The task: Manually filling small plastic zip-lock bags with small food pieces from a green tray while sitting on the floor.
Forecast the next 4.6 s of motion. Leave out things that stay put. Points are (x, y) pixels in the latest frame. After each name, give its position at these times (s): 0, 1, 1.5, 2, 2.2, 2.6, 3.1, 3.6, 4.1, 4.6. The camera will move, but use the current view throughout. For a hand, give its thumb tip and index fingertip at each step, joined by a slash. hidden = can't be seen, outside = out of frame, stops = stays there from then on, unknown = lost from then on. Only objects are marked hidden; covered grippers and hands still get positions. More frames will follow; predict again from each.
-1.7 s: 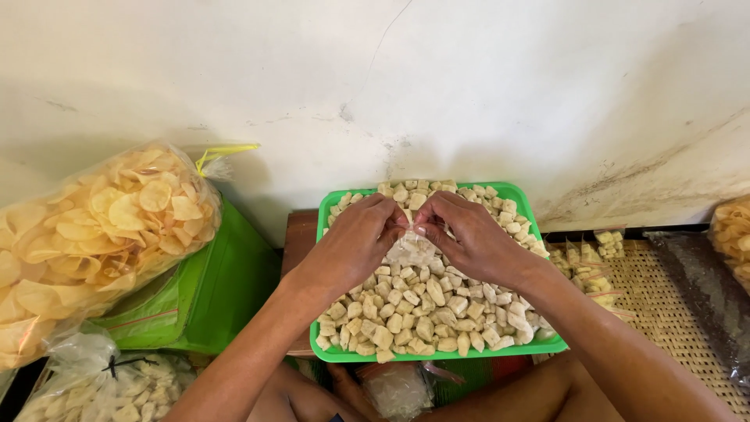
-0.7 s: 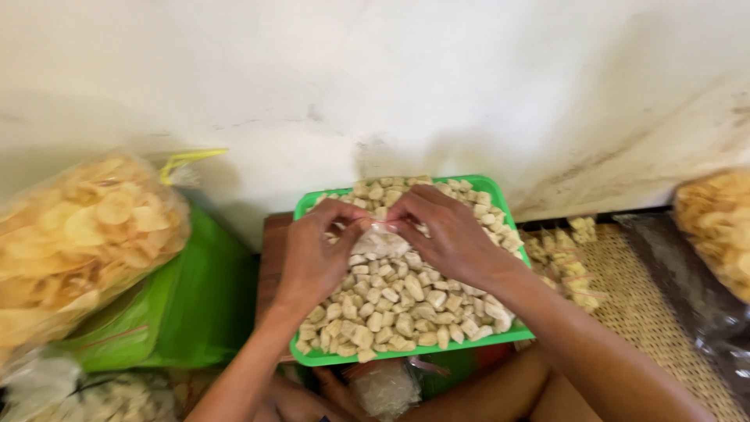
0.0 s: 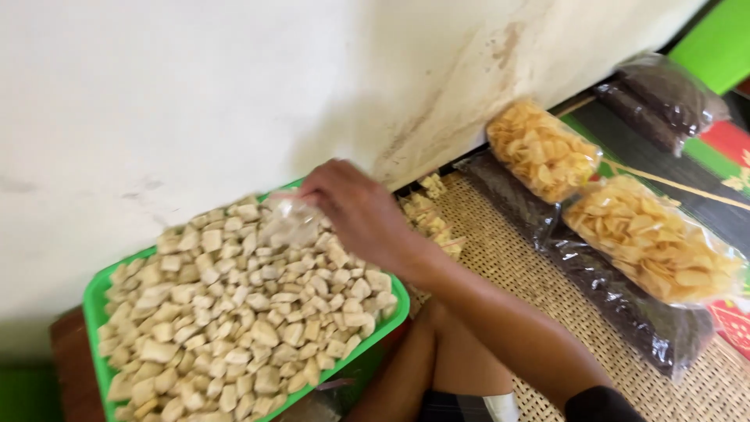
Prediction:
small filled zip-lock bag: (293, 219) (456, 176) (458, 172) (413, 211) (351, 264) stops
small clear zip-lock bag with red seal: hidden hidden hidden hidden hidden hidden hidden (219, 403) (218, 382) (204, 408)
stack of empty zip-lock bags: (311, 411) (311, 411) (311, 411) (311, 411) (311, 411) (268, 391) outside outside stops
right hand: (317, 192)/(314, 191) (463, 170)/(457, 173) (464, 162)/(456, 159) (435, 136)/(432, 131) (314, 203)/(307, 197) (182, 323)/(173, 315) (208, 326)/(202, 317) (214, 328)/(220, 330) (213, 365)/(217, 359) (220, 383)/(209, 361)

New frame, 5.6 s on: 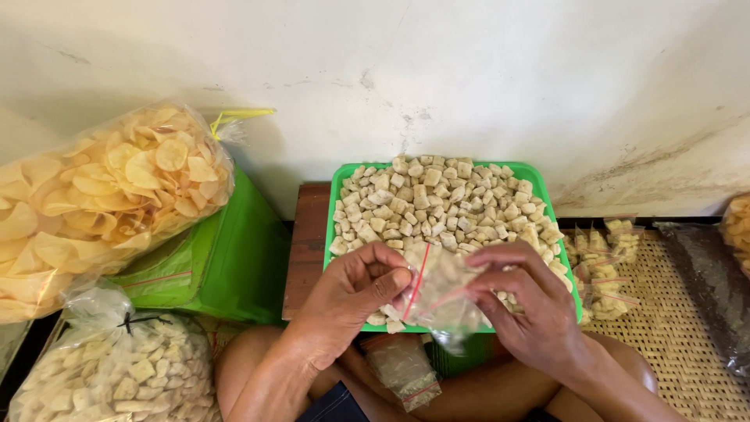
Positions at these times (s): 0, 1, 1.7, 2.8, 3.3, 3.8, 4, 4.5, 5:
small clear zip-lock bag with red seal: (431, 287) (433, 210) (436, 191) (432, 205) (428, 196) (425, 205) (409, 198) (405, 196) (391, 201)
crumpled empty zip-lock bag: (451, 336) (456, 399) stops
left hand: (407, 281)/(404, 275) (457, 227)/(428, 208) (424, 188)/(424, 182) (437, 224)/(445, 170) (441, 220)/(431, 144) (411, 199)/(412, 193) (401, 197)/(402, 190) (398, 193)/(397, 187) (388, 193)/(387, 186)
right hand: (469, 297)/(475, 293) (443, 209)/(441, 222) (463, 180)/(450, 187) (449, 205)/(440, 201) (444, 201)/(432, 181) (444, 205)/(435, 207) (454, 214)/(443, 196) (439, 226)/(430, 209) (444, 206)/(433, 203)

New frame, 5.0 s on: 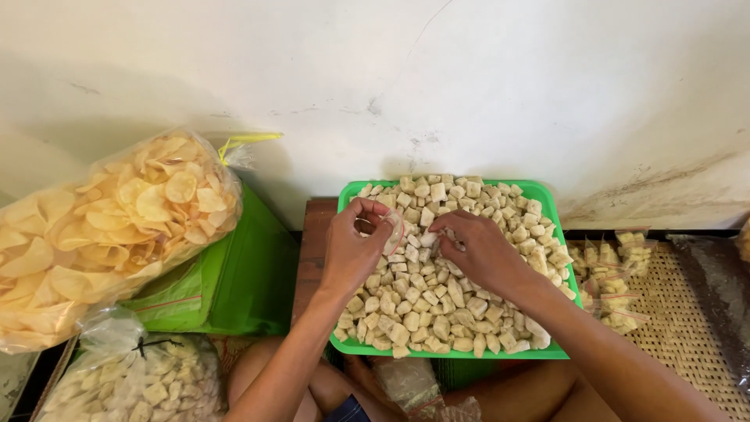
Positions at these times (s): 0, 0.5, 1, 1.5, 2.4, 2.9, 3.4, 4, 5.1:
small clear zip-lock bag with red seal: (391, 232) (398, 231) (411, 231) (403, 229) (417, 225) (392, 234) (430, 243) (392, 220) (428, 222)
left hand: (388, 224)/(387, 216) (394, 225)/(392, 214) (404, 228)/(400, 222) (399, 226)/(395, 217) (411, 227)/(408, 214) (384, 226)/(393, 225) (431, 253)/(443, 231) (386, 229)/(396, 208) (432, 229)/(436, 213)
right hand: (443, 236)/(432, 232) (442, 240)/(434, 227) (450, 261)/(443, 234) (446, 257)/(442, 239) (423, 240)/(428, 221) (499, 252)/(490, 260) (439, 236)/(441, 222) (455, 266)/(449, 242) (440, 227)/(438, 222)

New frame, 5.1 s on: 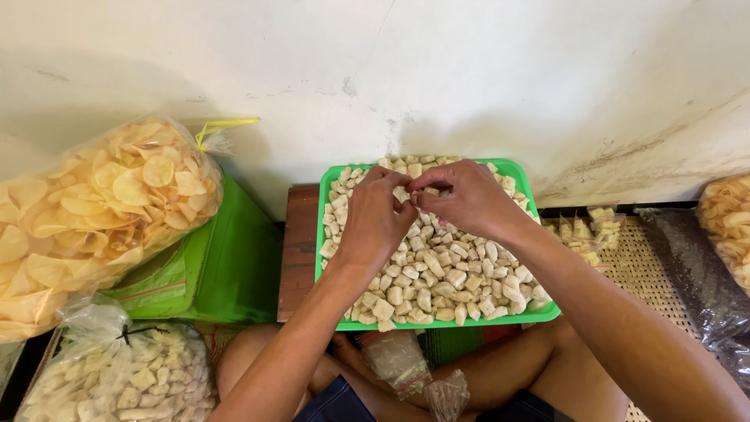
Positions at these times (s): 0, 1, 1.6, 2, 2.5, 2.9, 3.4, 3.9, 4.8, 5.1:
small clear zip-lock bag with red seal: (404, 198) (408, 188) (393, 191) (390, 188) (394, 191) (395, 177) (410, 198) stops
pale square food piece: hidden hidden hidden (430, 253) (437, 199) (462, 170) (431, 182) (422, 192) (433, 188) (443, 175)
left hand: (408, 205)/(412, 190) (402, 186)/(397, 168) (381, 190)/(378, 170) (376, 185)/(372, 165) (383, 189)/(379, 169) (383, 172)/(382, 150) (400, 195)/(395, 178) stops
right hand: (416, 202)/(414, 198) (421, 181)/(421, 181) (441, 245)/(441, 243) (438, 261)/(427, 241) (444, 211)/(440, 200) (460, 189)/(465, 175) (430, 198)/(426, 186) (434, 209)/(424, 196) (421, 198)/(432, 191) (431, 184)/(430, 183)

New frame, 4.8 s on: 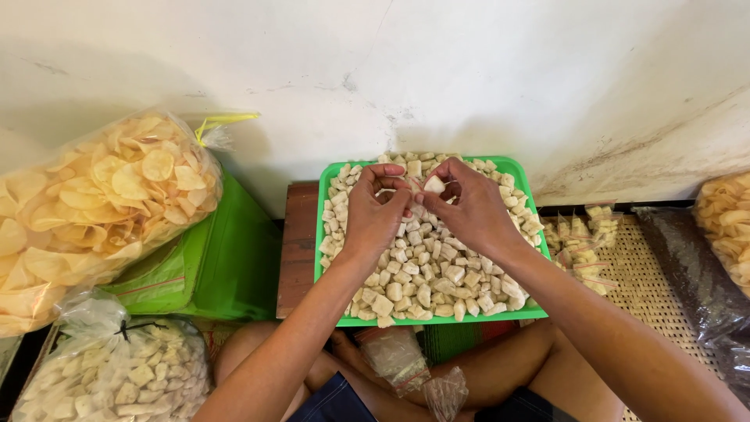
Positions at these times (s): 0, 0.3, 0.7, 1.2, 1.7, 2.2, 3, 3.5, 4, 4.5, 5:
small clear zip-lock bag with red seal: (414, 197) (414, 200) (411, 208) (413, 214) (415, 214) (415, 212) (421, 213) (410, 192) stops
pale square food piece: (434, 185) (445, 172) (427, 186) (417, 197) hidden hidden hidden hidden hidden hidden hidden
left hand: (406, 195)/(401, 172) (401, 196)/(397, 174) (401, 199)/(397, 178) (404, 204)/(401, 188) (406, 209)/(406, 193) (405, 200)/(401, 189) (420, 198)/(402, 190) (418, 197)/(425, 165) (414, 198)/(417, 157) (414, 201)/(410, 153) (406, 200)/(400, 151)
right hand: (422, 195)/(433, 188) (432, 181)/(432, 180) (422, 200)/(423, 189) (426, 206)/(430, 201) (425, 212)/(427, 209) (429, 209)/(427, 207) (431, 204)/(422, 207) (431, 207)/(424, 206) (443, 200)/(427, 197) (454, 192)/(434, 185) (431, 225)/(434, 206)

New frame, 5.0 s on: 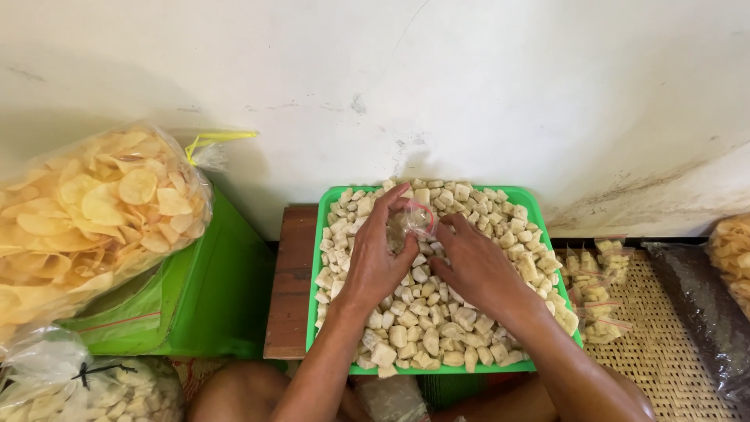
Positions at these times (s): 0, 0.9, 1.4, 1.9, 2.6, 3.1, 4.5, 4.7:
left hand: (409, 232)/(405, 179) (419, 230)/(411, 185) (423, 228)/(416, 193) (430, 231)/(419, 196) (432, 240)/(425, 197) (407, 222)/(429, 186) (419, 225)/(434, 197) (415, 224)/(433, 203)
right hand: (435, 259)/(437, 238) (436, 217)/(422, 208) (443, 218)/(426, 201) (435, 220)/(430, 211) (434, 216)/(431, 216) (440, 218)/(435, 220) (439, 220)/(428, 222) (440, 223)/(429, 224)

